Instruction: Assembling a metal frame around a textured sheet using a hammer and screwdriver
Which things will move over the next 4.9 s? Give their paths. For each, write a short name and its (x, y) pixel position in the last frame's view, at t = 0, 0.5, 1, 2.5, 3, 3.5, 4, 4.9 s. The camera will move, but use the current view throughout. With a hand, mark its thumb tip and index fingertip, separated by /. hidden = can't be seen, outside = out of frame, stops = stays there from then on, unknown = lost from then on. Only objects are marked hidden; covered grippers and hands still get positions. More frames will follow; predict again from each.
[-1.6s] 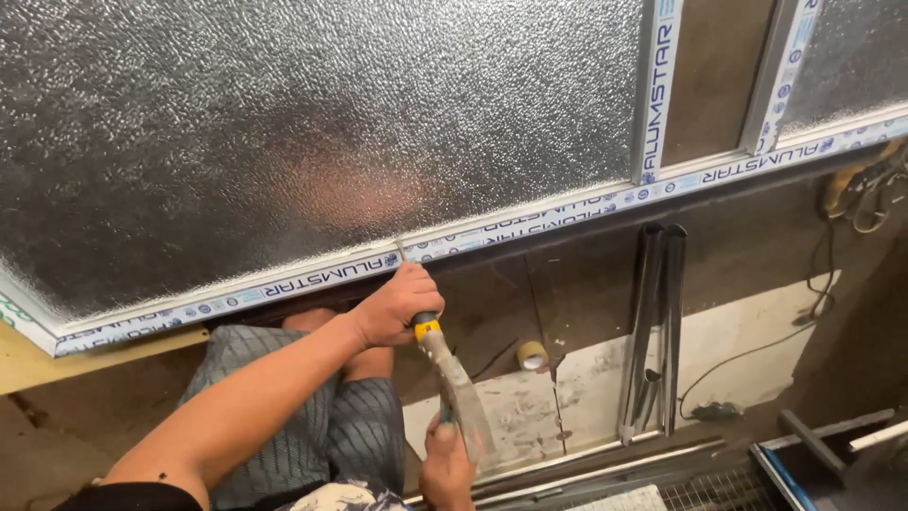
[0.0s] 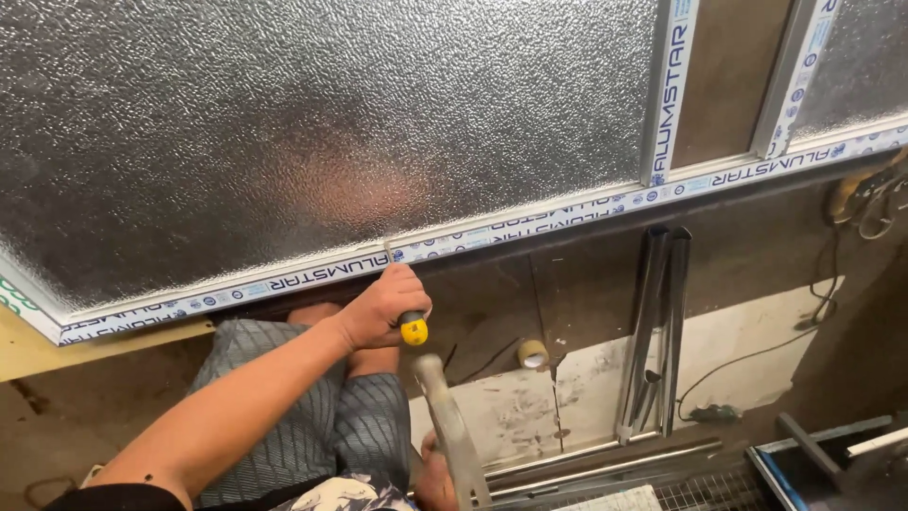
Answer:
yellow and black screwdriver: (407, 312) (401, 317) (396, 312) (408, 322) (399, 315) (397, 319) (369, 333) (268, 268)
claw hammer with blue handle: (448, 433) (448, 448) (437, 409) (452, 422) (439, 411) (440, 429) (441, 418) (323, 398)
left hand: (428, 320)/(422, 320) (420, 320)/(416, 323) (412, 322)/(408, 327) (425, 324)/(423, 327) (417, 328)/(414, 328) (409, 326)/(409, 326) (362, 337)/(379, 323) (271, 287)/(300, 275)
right hand: (424, 445)/(426, 434) (430, 471)/(423, 476) (428, 432)/(418, 436) (446, 443)/(443, 432) (432, 437)/(427, 434) (424, 457)/(412, 462) (423, 440)/(413, 455) (300, 410)/(296, 417)

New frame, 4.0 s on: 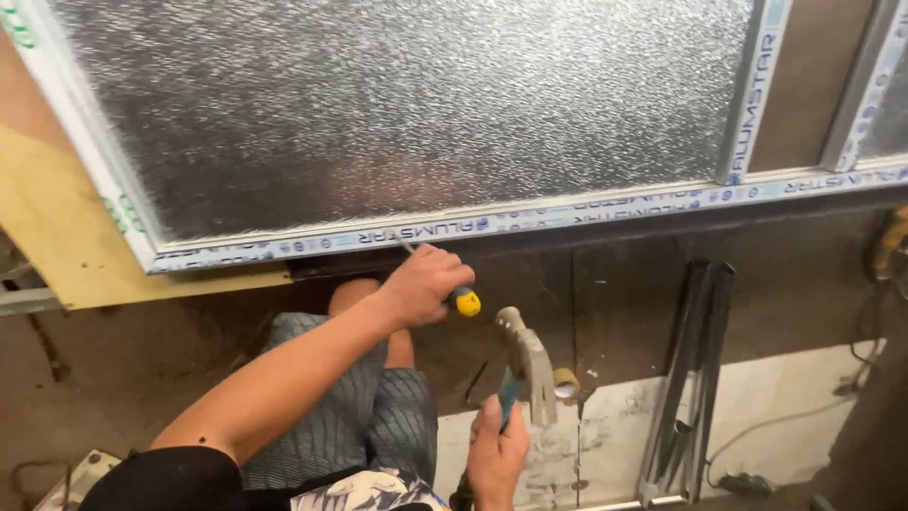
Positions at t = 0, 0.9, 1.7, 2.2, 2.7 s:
yellow and black screwdriver: (451, 290) (359, 223) (469, 283) (481, 274) (478, 272)
claw hammer with blue handle: (514, 383) (395, 353) (433, 398) (489, 409) (489, 407)
left hand: (443, 294)/(463, 279) (357, 242)/(386, 234) (465, 294)/(474, 286) (481, 287)/(484, 279) (478, 286)/(481, 277)
right hand: (496, 402)/(482, 420) (373, 360)/(366, 368) (439, 406)/(403, 394) (476, 414)/(443, 395) (474, 408)/(440, 398)

